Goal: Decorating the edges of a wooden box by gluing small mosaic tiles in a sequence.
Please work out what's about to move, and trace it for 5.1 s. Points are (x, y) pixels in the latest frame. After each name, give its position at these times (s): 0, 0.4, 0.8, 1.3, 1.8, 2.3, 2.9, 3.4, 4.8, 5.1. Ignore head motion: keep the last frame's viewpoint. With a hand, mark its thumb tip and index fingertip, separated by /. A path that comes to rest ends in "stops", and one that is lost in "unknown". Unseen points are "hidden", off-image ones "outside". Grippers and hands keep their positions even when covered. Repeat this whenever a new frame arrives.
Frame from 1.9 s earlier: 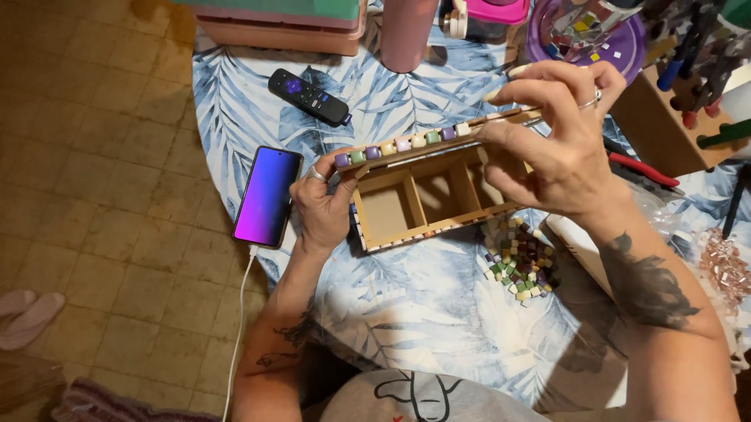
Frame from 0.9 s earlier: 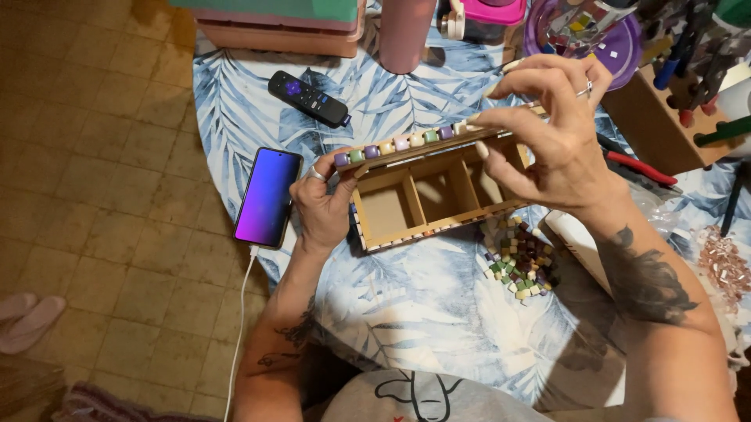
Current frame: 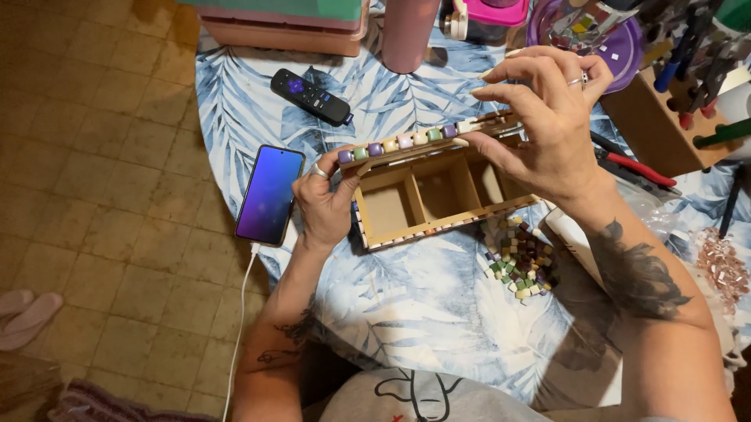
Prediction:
wooden box with hinged lid: (441, 183) (441, 185) (452, 194) (452, 193) (451, 193) (447, 185) (445, 180) stops
dark brown mosaic tile: hidden hidden hidden hidden (517, 274) (521, 201) (476, 123) stops
left hand: (362, 167)/(354, 150) (358, 174)/(354, 163) (374, 169)/(370, 154) (375, 169)/(369, 157) (371, 169)/(369, 155) (356, 170)/(354, 150) stops
right hand: (457, 132)/(480, 92) (563, 157)/(555, 153) (552, 290)/(575, 302) (534, 292)/(540, 287) (519, 281)/(529, 272) (528, 208)/(540, 198) (481, 124)/(489, 107) (476, 130)/(477, 104) (503, 131)/(489, 110) (504, 127)/(489, 115)

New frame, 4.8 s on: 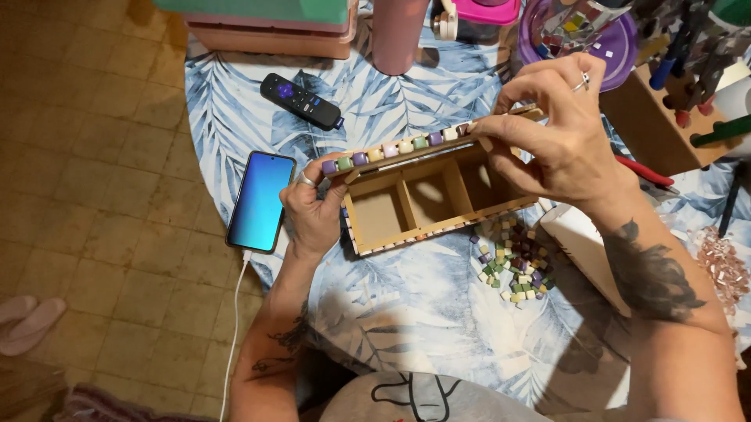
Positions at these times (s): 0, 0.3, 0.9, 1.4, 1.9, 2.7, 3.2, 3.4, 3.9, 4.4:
purple mosaic tile: hidden hidden hidden hidden hidden (491, 262) (515, 252) (514, 250) (541, 195) (490, 125)
right hand: (491, 140)/(477, 120) (492, 137)/(476, 124) (487, 136)/(476, 122) (589, 214)/(594, 213) (566, 294)/(566, 288) (489, 264)/(499, 257) (524, 257)/(518, 246) (516, 265)/(517, 240) (533, 206)/(544, 184) (483, 128)/(488, 109)

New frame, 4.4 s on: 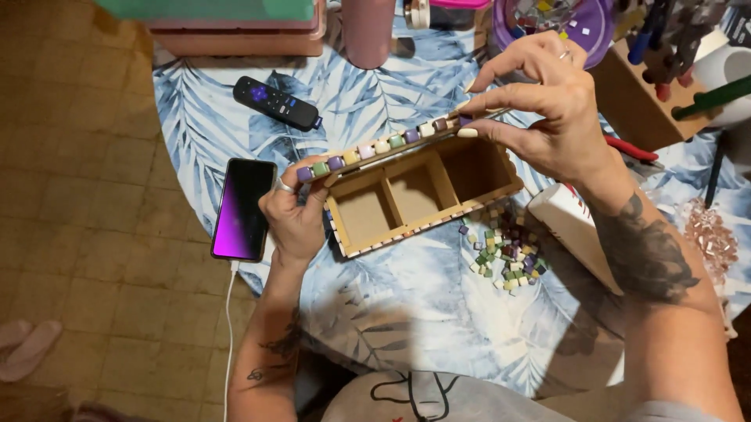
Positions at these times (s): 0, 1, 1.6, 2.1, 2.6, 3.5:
right hand: (458, 124)/(462, 105) (451, 127)/(450, 112) (450, 128)/(449, 115) (451, 135)/(450, 101) (472, 122)/(461, 114) (490, 113)/(466, 111)

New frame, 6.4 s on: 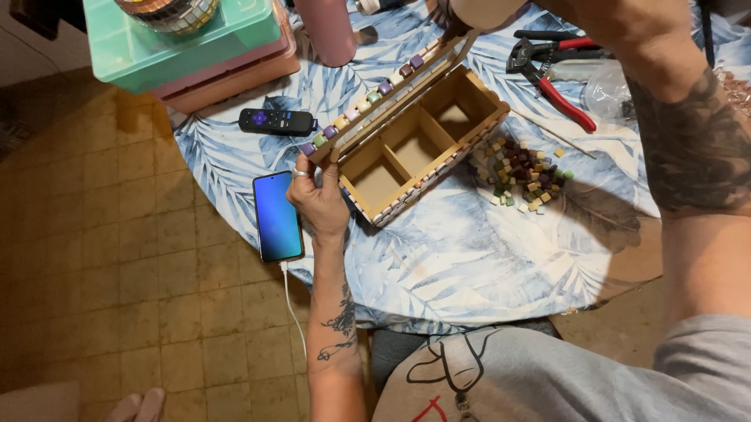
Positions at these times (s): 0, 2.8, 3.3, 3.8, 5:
white glue bottle: hidden hidden hidden (640, 95) (614, 118)

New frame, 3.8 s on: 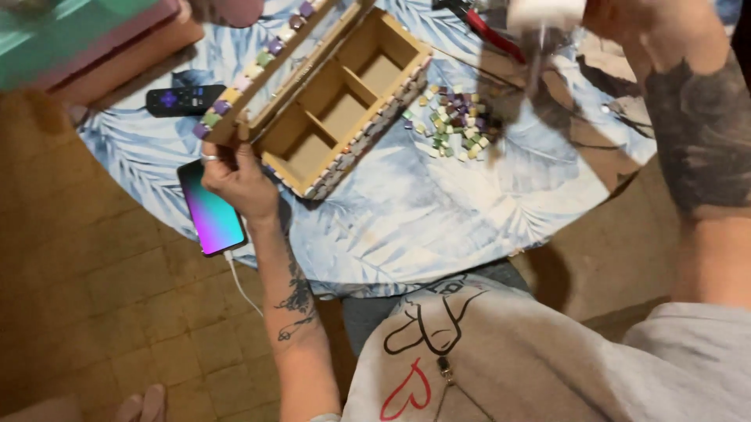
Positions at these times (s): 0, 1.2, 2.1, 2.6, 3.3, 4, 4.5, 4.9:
wooden box with hinged lid: (334, 103) (326, 99) (328, 100) (327, 99) (320, 100) stops
green mosaic tile: hidden (493, 91) (434, 58) (427, 61) outside outside outside outside
white glue bottle: (544, 16) (518, 55) stops
right hand: outside (500, 100)/(505, 90) (447, 55)/(435, 47) (438, 57)/(429, 66) (371, 4)/outside outside (300, 10)/outside (296, 9)/outside

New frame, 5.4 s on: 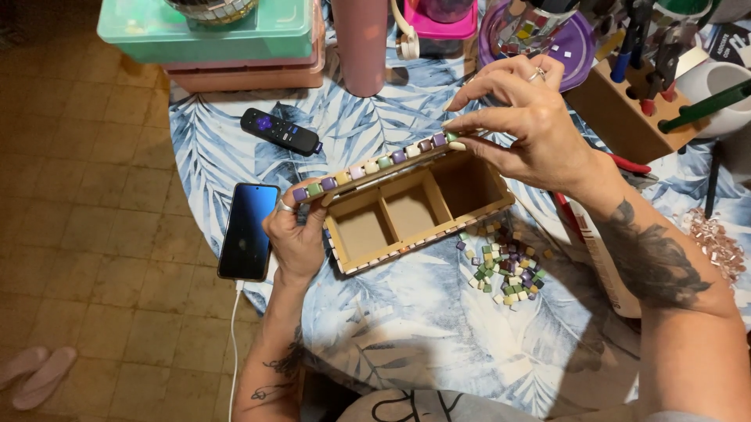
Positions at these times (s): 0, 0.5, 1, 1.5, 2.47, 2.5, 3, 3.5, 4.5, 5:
left hand: (327, 196)/(316, 182) (326, 197)/(317, 183) (326, 198)/(316, 182) (324, 198)/(317, 182) (324, 199)/(317, 183) (324, 199)/(317, 183) (324, 199)/(317, 183) (324, 200)/(318, 188) (328, 203)/(327, 189) (333, 203)/(329, 196)
right hand: (451, 143)/(447, 128) (454, 141)/(447, 129) (450, 143)/(445, 127) (465, 142)/(464, 113) (471, 142)/(453, 134) (473, 139)/(452, 134) (468, 142)/(453, 138) (474, 140)/(463, 133) (588, 282)/(575, 282) (513, 262)/(515, 255)

